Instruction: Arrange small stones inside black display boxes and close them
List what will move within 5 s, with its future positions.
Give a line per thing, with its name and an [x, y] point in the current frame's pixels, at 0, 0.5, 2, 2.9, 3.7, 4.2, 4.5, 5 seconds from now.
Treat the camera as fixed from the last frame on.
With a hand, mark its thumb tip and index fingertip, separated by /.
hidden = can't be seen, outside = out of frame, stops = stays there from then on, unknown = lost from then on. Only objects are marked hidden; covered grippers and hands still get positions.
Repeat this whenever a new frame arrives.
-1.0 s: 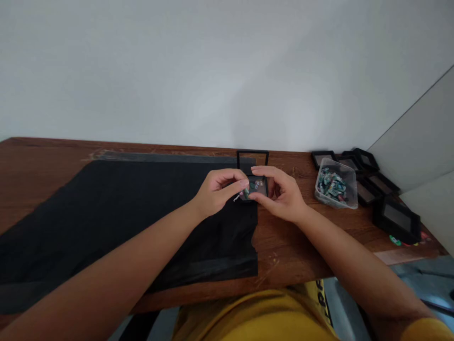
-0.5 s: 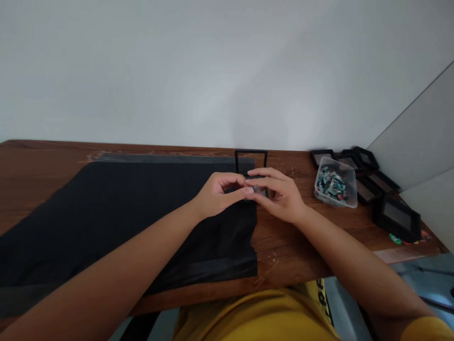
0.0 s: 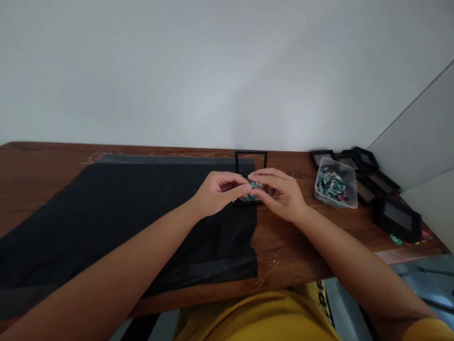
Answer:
small teal patterned stone: [252, 185] [253, 184] [260, 185] [264, 183] [264, 181] [263, 186] [262, 189] [256, 195]
left hand: [253, 187]/[250, 193] [254, 181]/[247, 190] [249, 192]/[262, 191] [250, 201]/[268, 189] [248, 198]/[265, 189] [248, 198]/[265, 193] [244, 191]/[253, 186] [234, 177]/[240, 178]
right hand: [252, 191]/[244, 182] [252, 189]/[249, 184] [256, 197]/[259, 193] [260, 190]/[262, 192] [262, 185]/[257, 183] [259, 190]/[259, 192] [259, 194]/[257, 193] [258, 197]/[258, 198]

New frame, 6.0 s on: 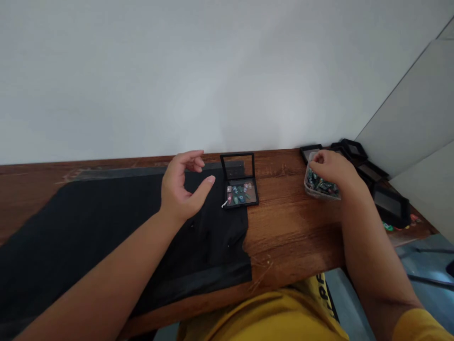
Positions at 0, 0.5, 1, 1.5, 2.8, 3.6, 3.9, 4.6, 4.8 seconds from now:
small green patterned stone: hidden [311, 174] [273, 171] [253, 188] [253, 184] [246, 190] [249, 191] [243, 186] [244, 187]
left hand: [213, 174]/[205, 151] [214, 174]/[209, 159] [213, 169]/[181, 142] [221, 173]/[201, 146] [225, 177]/[220, 158] [245, 194]/[244, 196] [246, 194]/[244, 197] [244, 186]/[242, 194] [245, 189]/[244, 197]
right hand: [311, 164]/[313, 166] [310, 177]/[313, 177] [274, 165]/[274, 173] [253, 187]/[254, 194] [251, 180]/[256, 188] [242, 193]/[251, 197] [246, 185]/[247, 193] [242, 197]/[240, 182] [242, 196]/[241, 185]

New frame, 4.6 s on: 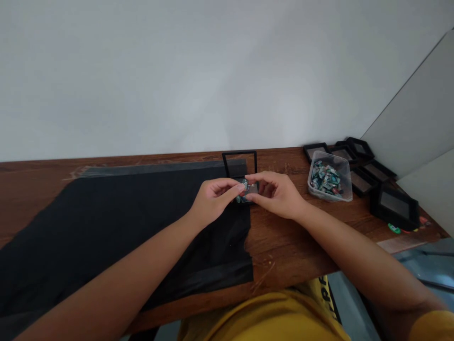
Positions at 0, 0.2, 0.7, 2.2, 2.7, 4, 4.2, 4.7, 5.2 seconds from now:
small green patterned stone: [245, 185] [247, 186] [245, 190] [257, 194] [255, 193] stops
left hand: [246, 185]/[244, 192] [247, 188]/[246, 196] [245, 191]/[243, 199] [206, 155]/[209, 168] [207, 158]/[204, 156] [225, 173]/[222, 158] [228, 175]/[225, 161] [228, 174]/[227, 167] [231, 178]/[227, 172]
right hand: [244, 197]/[243, 181] [245, 195]/[244, 184] [244, 198]/[243, 188] [260, 198]/[260, 190] [258, 198]/[258, 192] [255, 198]/[252, 193] [255, 199]/[253, 193] [257, 195]/[255, 189] [257, 180]/[257, 161]

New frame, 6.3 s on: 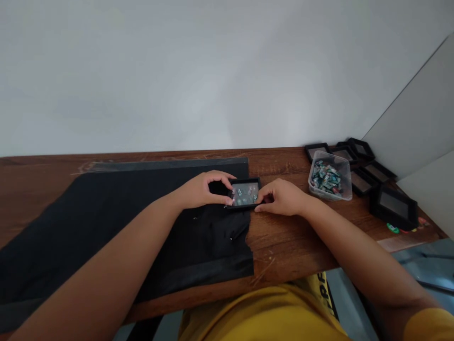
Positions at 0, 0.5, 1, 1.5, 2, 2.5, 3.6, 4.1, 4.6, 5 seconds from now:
black hinged display box with stones: [245, 193] [245, 193] [246, 194] [246, 182] [231, 162] [28, 109] [120, 172] stops
left hand: [232, 201]/[230, 190] [232, 201]/[231, 189] [237, 214]/[242, 174] [245, 201]/[241, 157] [235, 185]/[213, 136] [53, 123]/outside [228, 180]/[227, 161] [221, 179]/[220, 166] stops
right hand: [256, 209]/[259, 209] [257, 210]/[260, 207] [252, 213]/[247, 175] [260, 197]/[253, 155] [252, 198]/[269, 138] [255, 193]/[259, 147] [363, 140]/[371, 131] [353, 173]/[378, 162] [350, 177]/[355, 171] [351, 176]/[356, 172]

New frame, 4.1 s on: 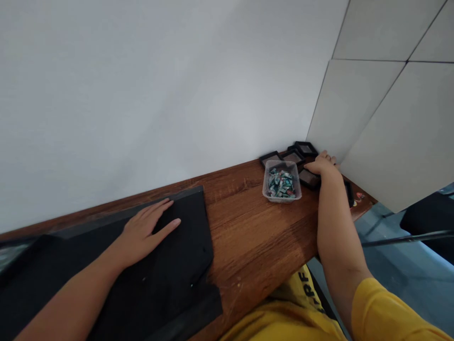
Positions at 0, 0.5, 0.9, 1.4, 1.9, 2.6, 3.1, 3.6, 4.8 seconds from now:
empty black hinged display box: hidden hidden hidden hidden [309, 163] [265, 135] [186, 214] [185, 218] [204, 226]
left hand: [175, 217]/[174, 202] [174, 220]/[174, 203] [174, 220]/[174, 203] [173, 221]/[174, 203] [173, 220]/[172, 203] [170, 212]/[168, 199] [218, 235]/[191, 190] [216, 232]/[189, 194] [224, 262]/[212, 203]
right hand: [306, 169]/[322, 154] [307, 172]/[310, 166] [307, 171]/[311, 166] [308, 171]/[313, 165] [308, 161]/[310, 159] [275, 152]/[274, 148] [198, 217]/[210, 216] [196, 235]/[207, 219] [203, 280]/[204, 206]

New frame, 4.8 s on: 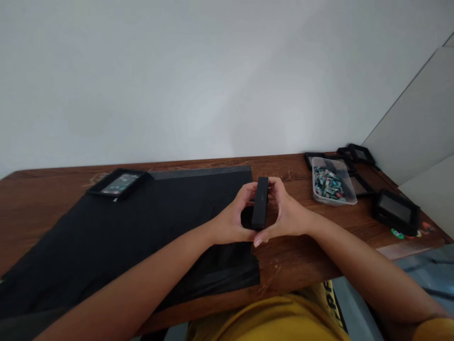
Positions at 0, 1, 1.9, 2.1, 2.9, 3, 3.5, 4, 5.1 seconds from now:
empty black hinged display box: [260, 203] [252, 214] [255, 227] [253, 220] [259, 200] [258, 195] [247, 189] [252, 196] [253, 195]
left hand: [267, 241]/[264, 184] [264, 249]/[253, 188] [268, 245]/[254, 199] [271, 235]/[251, 195] [248, 193]/[238, 191] [246, 192]/[237, 195] [247, 201]/[249, 201] [256, 224]/[258, 211] [255, 205]/[256, 186]
right hand: [253, 249]/[257, 185] [253, 261]/[254, 193] [257, 262]/[251, 199] [257, 257]/[258, 192] [275, 188]/[280, 179] [282, 183]/[282, 174] [319, 176]/[320, 171] [315, 182]/[316, 178] [255, 207]/[257, 202]

